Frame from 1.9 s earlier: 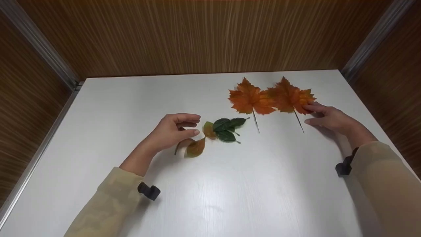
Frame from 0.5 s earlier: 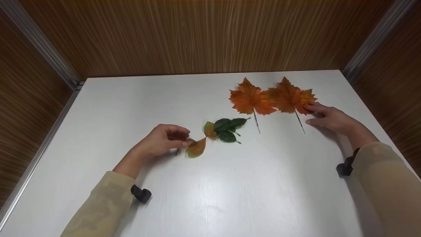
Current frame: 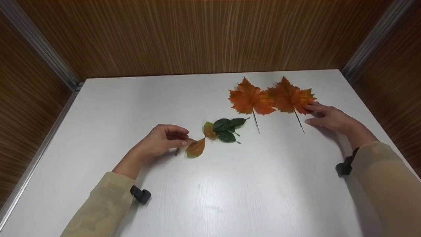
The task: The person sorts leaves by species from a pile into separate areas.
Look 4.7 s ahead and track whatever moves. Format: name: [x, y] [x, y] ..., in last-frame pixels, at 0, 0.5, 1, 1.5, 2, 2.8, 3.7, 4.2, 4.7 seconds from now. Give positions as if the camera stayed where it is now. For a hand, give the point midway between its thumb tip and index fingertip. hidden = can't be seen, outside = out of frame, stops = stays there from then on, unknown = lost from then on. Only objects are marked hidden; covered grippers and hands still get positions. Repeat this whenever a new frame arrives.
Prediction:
small yellow-orange oval leaf: [187, 142] [183, 136] [182, 132] [183, 124] [179, 108] [171, 100] [166, 105] stops
left hand: [192, 138] [187, 132] [183, 127] [183, 122] [180, 108] [173, 99] [168, 104] stops

